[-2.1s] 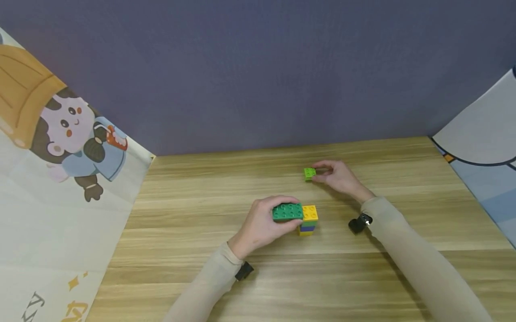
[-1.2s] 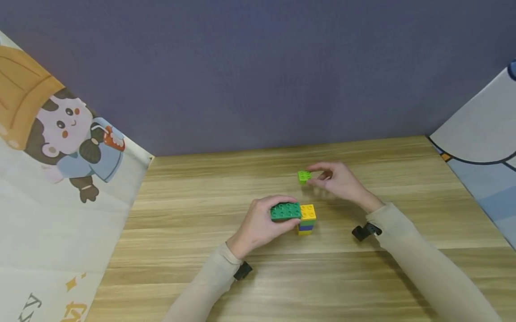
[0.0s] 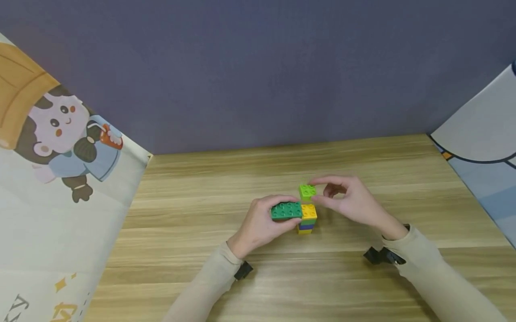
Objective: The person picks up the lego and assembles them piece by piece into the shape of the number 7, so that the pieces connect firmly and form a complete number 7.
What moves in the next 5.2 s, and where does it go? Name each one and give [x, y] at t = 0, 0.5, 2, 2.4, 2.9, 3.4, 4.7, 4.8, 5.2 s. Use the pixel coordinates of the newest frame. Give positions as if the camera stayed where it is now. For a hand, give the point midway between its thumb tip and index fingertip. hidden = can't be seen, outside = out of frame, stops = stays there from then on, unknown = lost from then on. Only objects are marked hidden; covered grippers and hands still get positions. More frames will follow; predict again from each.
small lime green lego brick: [307, 191] [306, 209] [299, 233] [298, 233] [299, 231] stops
multicolored 7-shaped lego assembly: [303, 219] [300, 226] [291, 245] [291, 245] [292, 243] stops
left hand: [303, 213] [300, 219] [292, 236] [292, 237] [293, 235] [283, 236] stops
right hand: [315, 193] [314, 210] [304, 238] stops

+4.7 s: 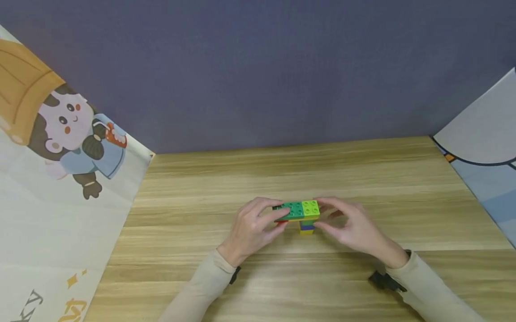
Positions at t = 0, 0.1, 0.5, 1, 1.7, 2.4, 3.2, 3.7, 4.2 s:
small lime green lego brick: [310, 209] [311, 209] [312, 208] [311, 207] [306, 197] [305, 188] [301, 182] stops
multicolored 7-shaped lego assembly: [305, 221] [305, 221] [306, 219] [306, 219] [306, 214] [305, 206] [302, 200] [300, 200] [298, 198]
left hand: [290, 219] [290, 218] [291, 216] [291, 214] [285, 207] [284, 196] [282, 189] stops
right hand: [317, 216] [317, 218] [317, 219] [317, 219] [319, 215] [317, 207] [313, 203] [310, 202] [308, 201]

